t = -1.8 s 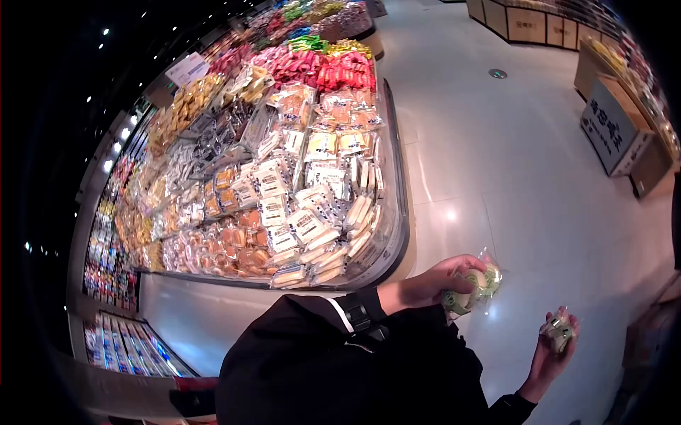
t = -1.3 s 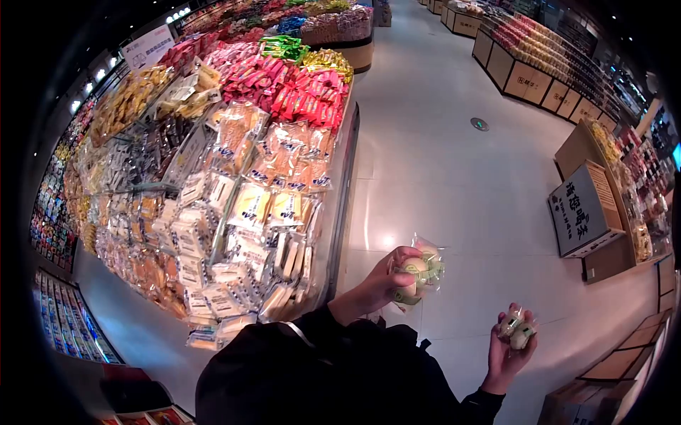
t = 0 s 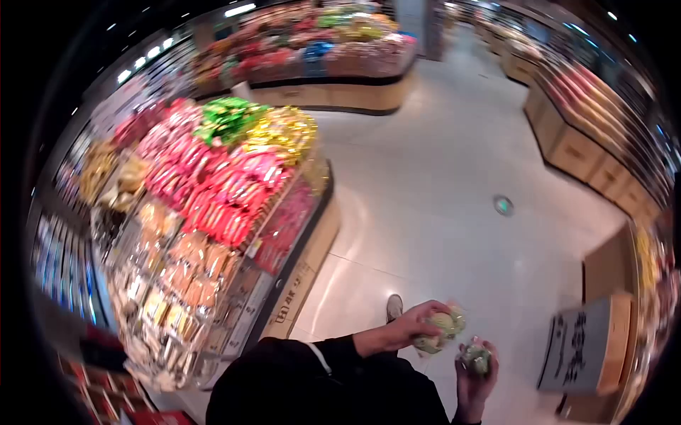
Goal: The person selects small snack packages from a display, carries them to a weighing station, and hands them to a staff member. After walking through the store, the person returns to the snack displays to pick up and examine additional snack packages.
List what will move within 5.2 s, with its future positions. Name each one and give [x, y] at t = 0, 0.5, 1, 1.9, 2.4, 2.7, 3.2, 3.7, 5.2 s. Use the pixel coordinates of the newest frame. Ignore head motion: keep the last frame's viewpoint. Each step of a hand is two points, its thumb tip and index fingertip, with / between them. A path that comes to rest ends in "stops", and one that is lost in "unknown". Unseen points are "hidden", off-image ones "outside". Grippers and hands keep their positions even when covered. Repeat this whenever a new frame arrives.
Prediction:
bunch of three wrapped round pastries: [438, 328] [417, 184] [442, 127] [452, 68] [449, 58] [454, 53] [468, 56] [473, 52] [478, 46]
bunch of two wrapped round pastries: [475, 357] [478, 188] [478, 140] [486, 71] [470, 62] [476, 61] [486, 62] [487, 57] [491, 47]
left hand: [440, 330]/[449, 310] [417, 179]/[414, 171] [444, 123]/[440, 121] [452, 65]/[450, 68] [448, 57]/[446, 58] [453, 52]/[451, 54] [467, 53]/[467, 56] [472, 49]/[472, 52] [478, 45]/[476, 46]
right hand: [495, 354]/[487, 340] [490, 176]/[479, 174] [484, 133]/[477, 135] [492, 68]/[487, 68] [475, 60]/[471, 61] [480, 58]/[477, 60] [490, 60]/[487, 61] [491, 55]/[488, 57] [493, 45]/[491, 47]

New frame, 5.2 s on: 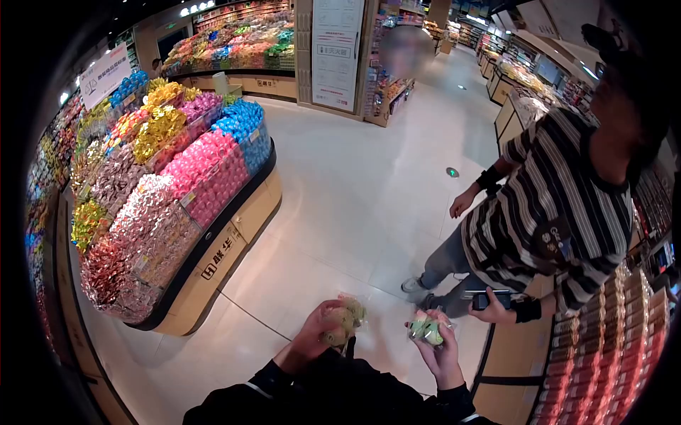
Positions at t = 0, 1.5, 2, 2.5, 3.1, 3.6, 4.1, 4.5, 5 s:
bunch of three wrapped round pastries: [344, 320] [380, 112] [384, 79] [394, 77] [414, 63] [423, 53] [440, 57] [445, 57] [443, 52]
bunch of two wrapped round pastries: [427, 329] [401, 120] [410, 85] [415, 81] [434, 70] [442, 56] [449, 59] [455, 57] [453, 53]
left hand: [336, 321]/[343, 302] [377, 107]/[376, 111] [379, 75]/[386, 79] [391, 72]/[393, 77] [412, 60]/[413, 63] [422, 50]/[421, 53] [440, 56]/[439, 58] [445, 55]/[444, 57] [443, 51]/[442, 52]
right hand: [443, 323]/[431, 312] [407, 113]/[398, 117] [415, 80]/[409, 81] [419, 78]/[415, 80] [437, 67]/[434, 69] [444, 54]/[442, 56] [450, 57]/[448, 59] [456, 56]/[455, 57] [453, 52]/[452, 53]

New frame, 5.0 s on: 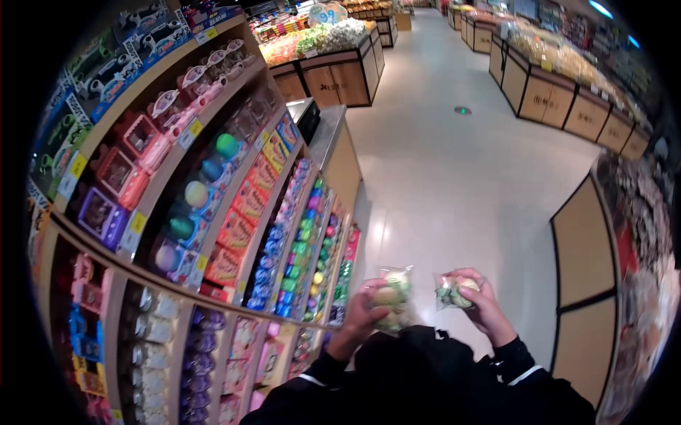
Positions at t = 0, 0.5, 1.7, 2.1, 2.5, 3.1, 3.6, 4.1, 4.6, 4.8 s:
bunch of three wrapped round pastries: [390, 300] [383, 180] [333, 50] [316, 38] [313, 34] [283, 50] [275, 51] [273, 56] stops
bunch of two wrapped round pastries: [456, 291] [431, 164] [371, 41] [346, 32] [335, 24] [296, 38] [275, 45] [268, 49] [266, 58] [268, 57]
left hand: [387, 309]/[384, 282] [383, 181]/[377, 174] [340, 48]/[324, 51] [324, 41]/[314, 35] [316, 35]/[316, 31] [284, 51]/[283, 49] [275, 49]/[277, 50] [274, 52]/[268, 59] [272, 58]/[266, 61] [274, 59]/[268, 63]
right hand: [461, 285]/[454, 273] [439, 156]/[430, 158] [372, 37]/[370, 41] [348, 30]/[344, 29] [337, 20]/[334, 21] [298, 34]/[293, 36] [278, 42]/[272, 44] [271, 46]/[264, 50] [263, 54]/[258, 60] [265, 53]/[260, 62]

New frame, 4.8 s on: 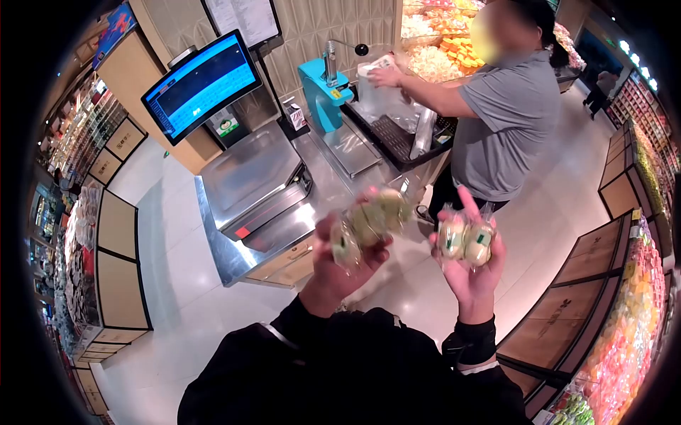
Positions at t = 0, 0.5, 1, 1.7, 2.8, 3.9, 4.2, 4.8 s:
bunch of three wrapped round pastries: [368, 224] [375, 246] [370, 236] [362, 232] [353, 226] [345, 236] [343, 233] [338, 222]
bunch of two wrapped round pastries: [465, 239] [443, 264] [467, 245] [464, 248] [472, 250] [449, 253] [440, 253] [430, 237]
left hand: [327, 213]/[371, 195] [346, 242]/[388, 213] [359, 245]/[375, 205] [357, 246]/[360, 191] [345, 235]/[358, 190] [333, 236]/[348, 194] [326, 240]/[343, 194] [320, 234]/[338, 189]
right hand: [500, 229]/[463, 190] [477, 251]/[437, 207] [501, 243]/[478, 200] [498, 245]/[472, 207] [508, 243]/[477, 222] [477, 248]/[458, 214] [470, 247]/[447, 213] [460, 233]/[440, 203]

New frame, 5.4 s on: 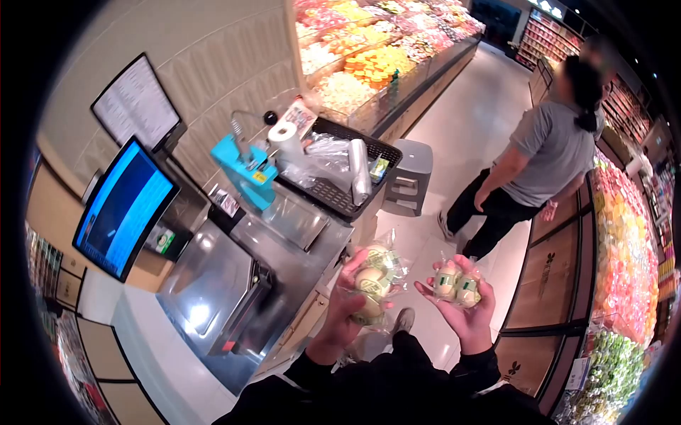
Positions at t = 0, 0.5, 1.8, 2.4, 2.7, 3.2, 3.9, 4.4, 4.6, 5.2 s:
bunch of three wrapped round pastries: [373, 282] [492, 158] [494, 55] [489, 41] [495, 39] [488, 33] [494, 28] stops
bunch of two wrapped round pastries: [456, 285] [534, 184] [526, 78] [512, 54] [515, 52] [502, 36] [512, 40] [503, 33] stops
left hand: [362, 295]/[365, 250] [492, 154]/[482, 142] [491, 51]/[492, 54] [487, 38]/[488, 40] [494, 37]/[494, 38] [488, 31]/[486, 32] [494, 27]/[492, 27] stops
right hand: [485, 276]/[458, 255] [548, 182]/[532, 169] [532, 76]/[527, 75] [515, 53]/[511, 53] [518, 51]/[516, 51] [504, 35]/[501, 34] [513, 39]/[512, 39] [505, 32]/[503, 33] [510, 35]/[509, 36] [507, 31]/[505, 32]

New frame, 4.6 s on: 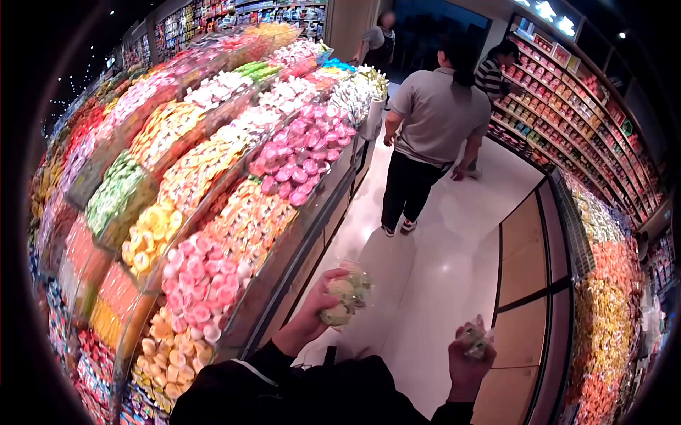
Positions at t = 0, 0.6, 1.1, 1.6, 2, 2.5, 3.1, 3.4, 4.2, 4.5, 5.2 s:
bunch of three wrapped round pastries: [345, 296] [414, 127] [424, 83] [433, 67] [420, 56] [388, 49] [332, 43] [316, 39] [263, 36] [253, 38] [221, 40]
bunch of two wrapped round pastries: [475, 340] [472, 150] [463, 104] [450, 78] [432, 58] [396, 48] [339, 38] [324, 36] [267, 33] [259, 35] [223, 37]
left hand: [335, 296]/[346, 269] [412, 121]/[407, 120] [423, 79]/[416, 80] [433, 64]/[430, 67] [420, 53]/[419, 54] [388, 47]/[386, 49] [332, 41]/[327, 44] [316, 36]/[313, 40] [263, 34]/[260, 38] [252, 36]/[251, 39] [222, 38]/[219, 42]
right hand: [490, 341]/[481, 316] [482, 143]/[468, 141] [469, 100]/[460, 101] [455, 74]/[447, 76] [436, 55]/[430, 56] [399, 45]/[394, 47] [338, 36]/[335, 38] [323, 35]/[320, 36] [267, 31]/[264, 35] [260, 33]/[257, 36] [223, 36]/[221, 38]

